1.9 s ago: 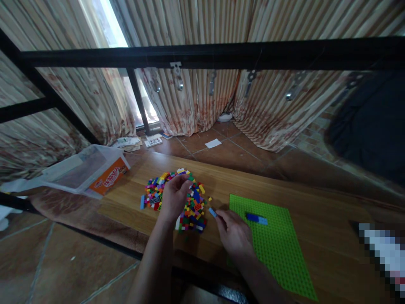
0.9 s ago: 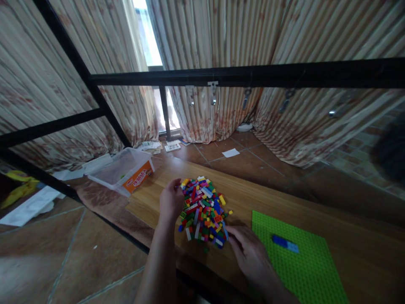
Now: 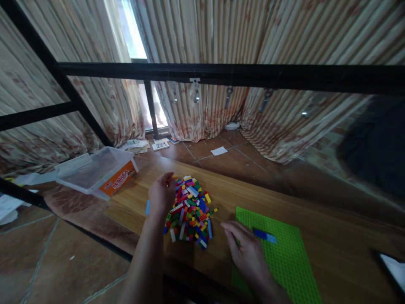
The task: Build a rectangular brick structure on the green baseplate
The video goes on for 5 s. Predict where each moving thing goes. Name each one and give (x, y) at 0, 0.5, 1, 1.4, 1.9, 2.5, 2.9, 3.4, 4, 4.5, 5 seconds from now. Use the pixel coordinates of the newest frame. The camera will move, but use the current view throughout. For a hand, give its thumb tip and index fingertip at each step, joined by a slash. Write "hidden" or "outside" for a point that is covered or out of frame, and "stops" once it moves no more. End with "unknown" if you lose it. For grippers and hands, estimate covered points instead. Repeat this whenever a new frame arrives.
yellow brick: hidden (254, 232) (263, 227) (254, 231) stops
left hand: (177, 181)/(178, 176) (252, 224)/(248, 238) (252, 223)/(255, 229) (249, 232)/(259, 233) (249, 231)/(256, 228) (250, 240)/(254, 229) (249, 238)/(255, 234) (249, 238)/(254, 235) (249, 235)/(253, 239) (247, 238)/(252, 221) (250, 228)/(253, 221)
right hand: (228, 231)/(220, 226) (266, 231)/(262, 221) (268, 234)/(263, 230) (254, 239)/(255, 243) (259, 241)/(251, 241) (273, 238)/(267, 229) (267, 236)/(260, 229) (268, 240)/(252, 228) (269, 245)/(251, 229) (292, 235)/(283, 225) (278, 235)/(273, 227)

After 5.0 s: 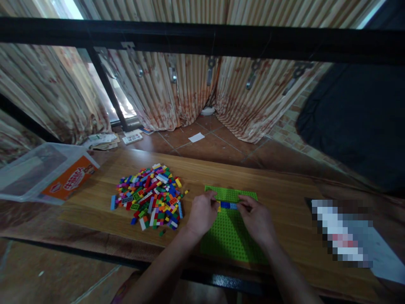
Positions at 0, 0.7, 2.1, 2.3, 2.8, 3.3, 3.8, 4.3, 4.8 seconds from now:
long light blue brick: (180, 209) (180, 209) (183, 206) (182, 208) (197, 210) (224, 211) (236, 208) (227, 211) (226, 209)
left hand: (216, 203)/(219, 196) (216, 203)/(218, 195) (138, 173)/(139, 172) (143, 174)/(144, 172) (165, 176)/(164, 173) (198, 195)/(202, 193) (209, 204)/(215, 201) (212, 206)/(217, 198) (214, 208)/(219, 199)
right hand: (239, 204)/(236, 198) (239, 200)/(238, 196) (183, 213)/(179, 215) (187, 213)/(179, 214) (201, 214)/(195, 208) (229, 215)/(224, 212) (241, 212)/(238, 210) (232, 213)/(228, 212) (234, 209)/(230, 209)

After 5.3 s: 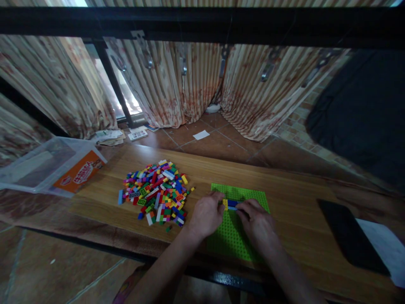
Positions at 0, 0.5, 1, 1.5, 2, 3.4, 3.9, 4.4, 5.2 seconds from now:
long light blue brick: (232, 209) (218, 206) (186, 208) stops
yellow brick: (185, 179) (185, 179) (185, 179) (185, 179) (187, 181) (250, 208) stops
left hand: (222, 206)/(227, 198) (190, 184)/(194, 179) (160, 174)/(162, 170) (148, 170)/(150, 167) (144, 170)/(146, 168) (220, 206)/(225, 197) (220, 207)/(227, 198) (220, 207)/(227, 196) (221, 207)/(226, 192)
right hand: (240, 210)/(235, 211) (223, 210)/(222, 210) (191, 208)/(188, 211) (190, 183)/(188, 181) (190, 183)/(185, 178) (255, 207)/(249, 202) (248, 212)/(243, 202) stops

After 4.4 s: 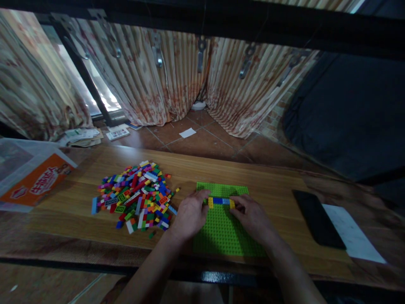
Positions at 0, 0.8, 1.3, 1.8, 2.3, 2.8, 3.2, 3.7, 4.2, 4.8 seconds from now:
left hand: (206, 207)/(211, 195) (206, 206)/(211, 191) (205, 206)/(209, 189) (205, 206)/(209, 189) (203, 203)/(208, 188) (206, 212)/(210, 190) (209, 223)/(213, 191) (210, 225)/(216, 192) (210, 226)/(215, 192) (200, 222)/(215, 195)
right hand: (231, 208)/(227, 201) (232, 209)/(227, 202) (232, 210)/(227, 203) (231, 211)/(228, 201) (240, 204)/(236, 198) (235, 211)/(233, 200) (236, 226)/(232, 200) (237, 227)/(232, 200) (238, 226)/(232, 200) (244, 216)/(235, 202)

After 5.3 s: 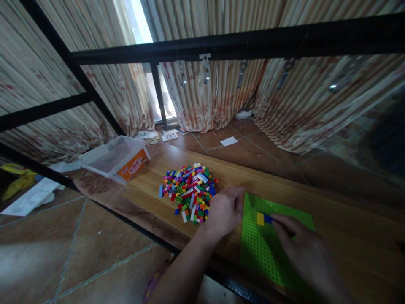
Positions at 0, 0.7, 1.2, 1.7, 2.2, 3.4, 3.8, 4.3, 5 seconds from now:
dark blue brick: hidden hidden hidden hidden hidden hidden (199, 179) (242, 209) (240, 205)
small green and white brick stack: hidden hidden hidden hidden hidden hidden (205, 180) (249, 209) (248, 208)
right hand: (276, 224)/(270, 219) (239, 220)/(232, 217) (241, 221)/(234, 217) (245, 221)/(238, 218) (246, 222)/(239, 218) (247, 221)/(240, 219) (245, 219)/(241, 214) (250, 210)/(246, 205) (255, 206)/(247, 210)

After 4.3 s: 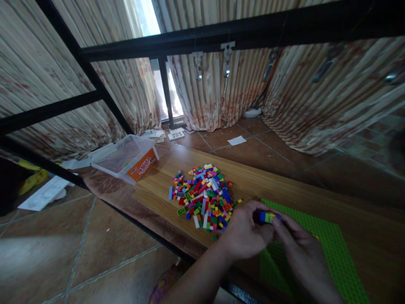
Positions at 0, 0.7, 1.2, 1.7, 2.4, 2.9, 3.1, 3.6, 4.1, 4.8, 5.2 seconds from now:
dark blue brick: (262, 217) (260, 213) (264, 216) (267, 216) (258, 224) (261, 220) (262, 221) (240, 205) (246, 206) (254, 209) (283, 224)
small green and white brick stack: (270, 218) (270, 216) (273, 221) (274, 218) (272, 220) (274, 222) (275, 222) (262, 218) (239, 206) hidden hidden
left hand: (274, 227)/(274, 215) (273, 219)/(272, 217) (279, 226)/(274, 222) (281, 224)/(273, 219) (268, 211)/(267, 217) (279, 218)/(272, 229) (276, 219)/(274, 229) (253, 204)/(250, 211) (234, 207)/(235, 203) (257, 209)/(260, 200) (289, 231)/(287, 216)
right hand: (273, 219)/(266, 212) (279, 215)/(268, 218) (280, 212)/(273, 223) (280, 212)/(271, 222) (278, 210)/(270, 220) (279, 215)/(273, 224) (281, 216)/(272, 224) (265, 209)/(257, 214) (243, 212)/(237, 204) (263, 219)/(261, 206) (288, 232)/(283, 219)

